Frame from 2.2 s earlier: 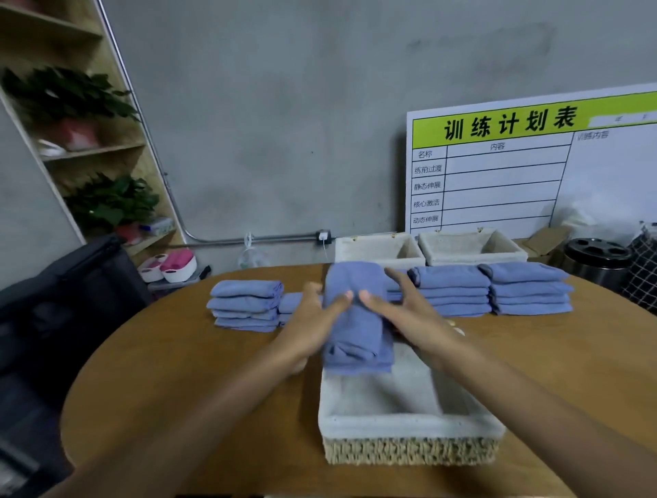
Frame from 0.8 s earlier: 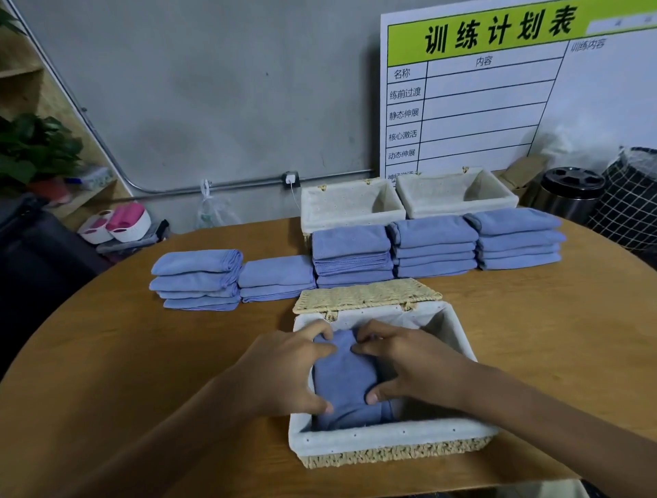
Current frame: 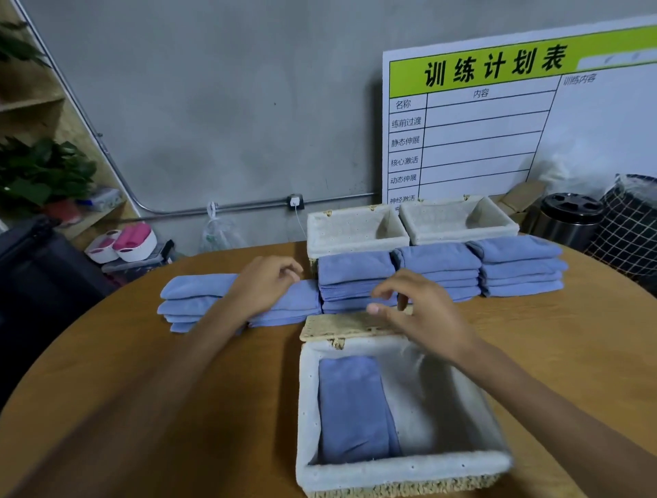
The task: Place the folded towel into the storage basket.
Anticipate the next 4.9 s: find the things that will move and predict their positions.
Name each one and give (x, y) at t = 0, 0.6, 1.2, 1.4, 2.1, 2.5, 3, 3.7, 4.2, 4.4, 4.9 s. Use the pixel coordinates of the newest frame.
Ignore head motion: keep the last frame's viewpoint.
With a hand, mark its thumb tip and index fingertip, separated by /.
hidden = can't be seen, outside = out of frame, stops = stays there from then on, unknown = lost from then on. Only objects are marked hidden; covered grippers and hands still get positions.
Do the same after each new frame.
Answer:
folded blue towel: (287, 304) (282, 293) (404, 378) (412, 386) (416, 391) (423, 408) (418, 406) (425, 408) stops
left hand: (289, 271)/(300, 272) (292, 289)/(290, 276) (398, 344)/(383, 327) (414, 379)/(395, 343) (384, 363)/(372, 343) (432, 421)/(418, 363) (425, 430)/(409, 357) (285, 269)/(297, 273) (222, 288)/(234, 274) (224, 290)/(232, 289) (219, 272)/(215, 274)
right hand: (369, 308)/(375, 301) (365, 314)/(366, 307) (412, 359)/(425, 276) (422, 370)/(428, 287) (431, 376)/(412, 303) (430, 401)/(422, 365) (433, 424)/(414, 375) (357, 312)/(360, 299) (317, 304)/(324, 304) (318, 304)/(324, 303) (322, 285)/(322, 279)

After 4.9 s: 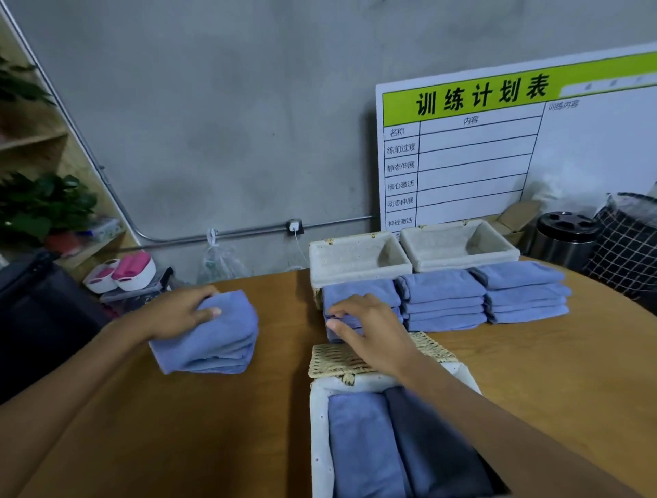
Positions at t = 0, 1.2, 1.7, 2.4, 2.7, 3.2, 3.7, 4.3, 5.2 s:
folded blue towel: (208, 329) (364, 448) (357, 451) (352, 457) stops
folded blue towel: (219, 362) (219, 362) (219, 362) (219, 362) (219, 352) (236, 325) (423, 416) (423, 424) (423, 423)
left hand: (225, 308)/(221, 311) (359, 466)/(355, 401) (349, 485)/(347, 387) (256, 348)/(266, 345) (217, 342)/(229, 319) (239, 310)/(229, 297) (434, 405)/(385, 341) (439, 446)/(426, 383) (452, 481)/(422, 387)
right hand: (329, 320)/(328, 313) (370, 448)/(359, 383) (376, 483)/(356, 392) (327, 361)/(331, 352) (311, 350)/(313, 354) (350, 328)/(341, 304) (437, 412)/(440, 322) (440, 444)/(423, 389) (460, 476)/(424, 377)

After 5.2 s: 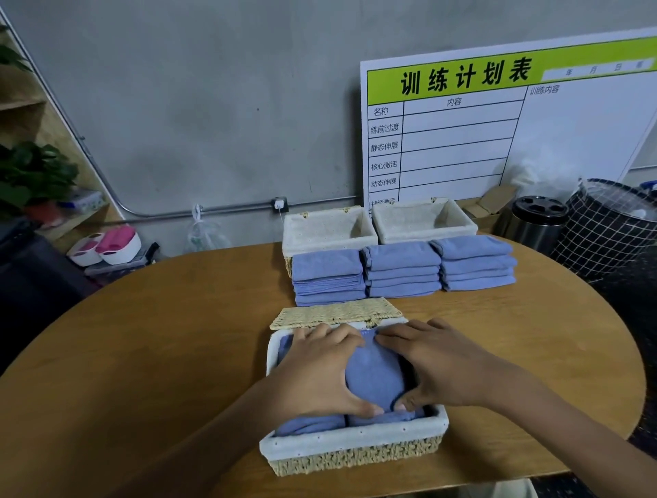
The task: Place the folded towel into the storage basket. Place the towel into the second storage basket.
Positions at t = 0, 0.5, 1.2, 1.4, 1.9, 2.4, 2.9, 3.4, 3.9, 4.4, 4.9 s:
lined wicker basket: (352, 402) (352, 402) (330, 401) (314, 398) (263, 373) (184, 244) (210, 260) (218, 258) stops
lined wicker basket: (328, 234) (328, 234) (328, 234) (328, 234) (328, 234) (328, 234) (328, 234) (328, 234) (326, 232) (321, 214) (337, 213)
folded blue towel: (376, 375) (370, 373) (235, 239) stops
left hand: (382, 409)/(369, 338) (373, 419)/(361, 343) (299, 478)/(269, 381) (279, 471)/(253, 383) (223, 447)/(200, 368) (153, 286)/(139, 247) (192, 280)/(184, 267) (194, 254)/(175, 225) (303, 247)/(292, 216) (293, 228)/(274, 183) (289, 246)/(244, 147)
right hand: (390, 405)/(369, 328) (380, 411)/(366, 330) (375, 452)/(385, 360) (354, 452)/(368, 358) (296, 423)/(317, 329) (216, 270)/(234, 223) (225, 271)/(247, 247) (332, 222)/(337, 203) (350, 246)/(367, 219) (343, 223)/(361, 183) (376, 235)/(409, 153)

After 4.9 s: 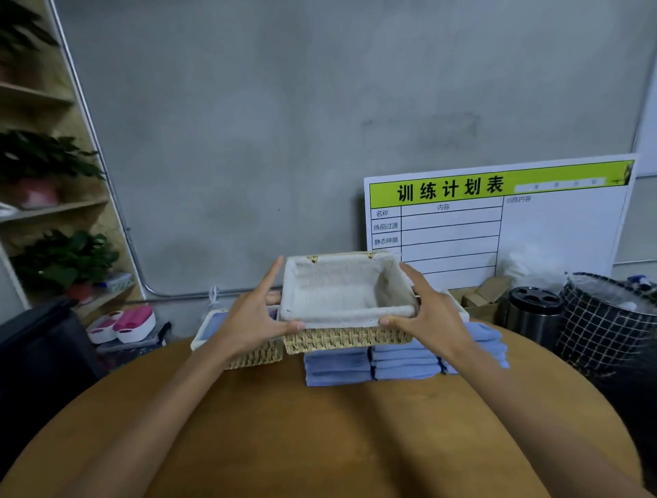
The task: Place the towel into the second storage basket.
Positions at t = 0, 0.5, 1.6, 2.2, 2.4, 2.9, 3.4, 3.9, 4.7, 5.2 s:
lined wicker basket: (347, 302) (367, 472) stops
folded blue towel: (337, 359) (337, 359) (336, 351) (339, 320) (342, 371) (324, 458) (330, 473) (334, 482) (324, 482) (324, 482)
folded blue towel: (338, 377) (338, 377) (338, 377) (338, 377) (338, 377) (338, 377) (338, 377) (338, 377) (337, 367) (328, 319)
left hand: (310, 328)/(281, 254) outside/(281, 421) (334, 337)/(333, 326) (337, 314)/(322, 307) (341, 363)/(317, 355) (322, 473)/(323, 436) outside/(324, 438) outside/(325, 447) (334, 359)/(335, 349) (328, 320)/(317, 312)
right hand: (377, 321)/(400, 260) outside/(426, 422) (346, 341)/(350, 342) (359, 314)/(373, 305) (350, 342)/(360, 328) (326, 450)/(338, 394) (337, 480)/(328, 433) outside/(338, 451) (360, 368)/(362, 364) (356, 347)/(360, 335)

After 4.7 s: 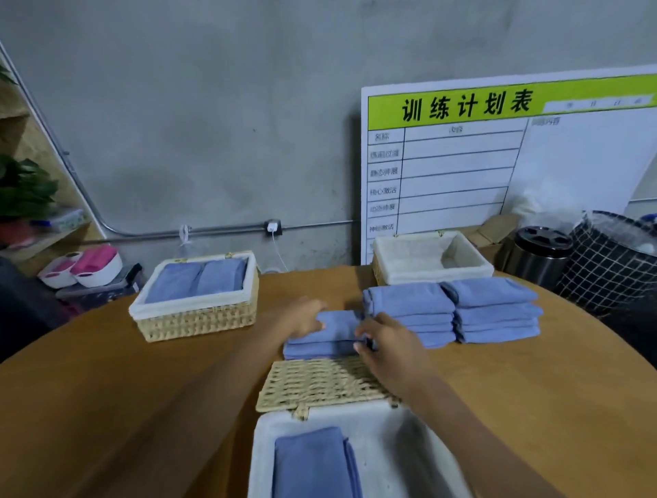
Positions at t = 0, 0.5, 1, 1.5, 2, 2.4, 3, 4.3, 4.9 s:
folded blue towel: (325, 335) (313, 281) (386, 463) (383, 486) (388, 488) (386, 494) outside stops
folded blue towel: (409, 304) (409, 304) (409, 304) (409, 304) (409, 304) (409, 304) (409, 304) (314, 466) (312, 485)
left hand: (322, 321)/(324, 308) (314, 282)/(299, 270) (371, 451)/(348, 412) (388, 494)/(363, 485) outside/(374, 423) outside/(367, 435) (376, 285)/(379, 291) outside/(297, 434) outside/(304, 452)
right hand: (357, 341)/(358, 335) (354, 320)/(358, 302) (395, 443)/(410, 348) (392, 444)/(372, 379) outside/(392, 443) outside/(387, 445) (432, 325)/(428, 314) (305, 448)/(327, 416) (301, 492)/(333, 430)

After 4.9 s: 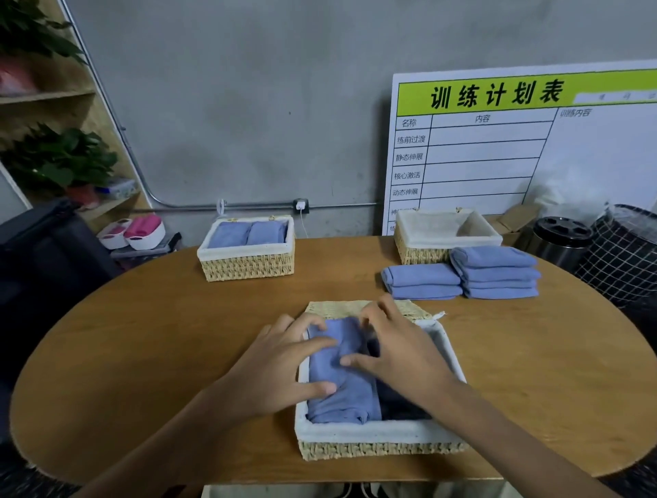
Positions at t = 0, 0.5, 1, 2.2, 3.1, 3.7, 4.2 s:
folded blue towel: (421, 281) (421, 281) (421, 281) (420, 256) (403, 371) stops
left hand: (338, 388)/(338, 344) (337, 411)/(340, 340) (341, 325)/(340, 328) (423, 258)/(414, 251) (400, 365)/(388, 346) (396, 394)/(393, 338) (395, 408)/(393, 341)
right hand: (337, 360)/(361, 327) (349, 401)/(343, 338) (402, 322)/(398, 310) (434, 237)/(436, 245) (402, 354)/(415, 337) (409, 393)/(399, 336) (410, 398)/(400, 340)

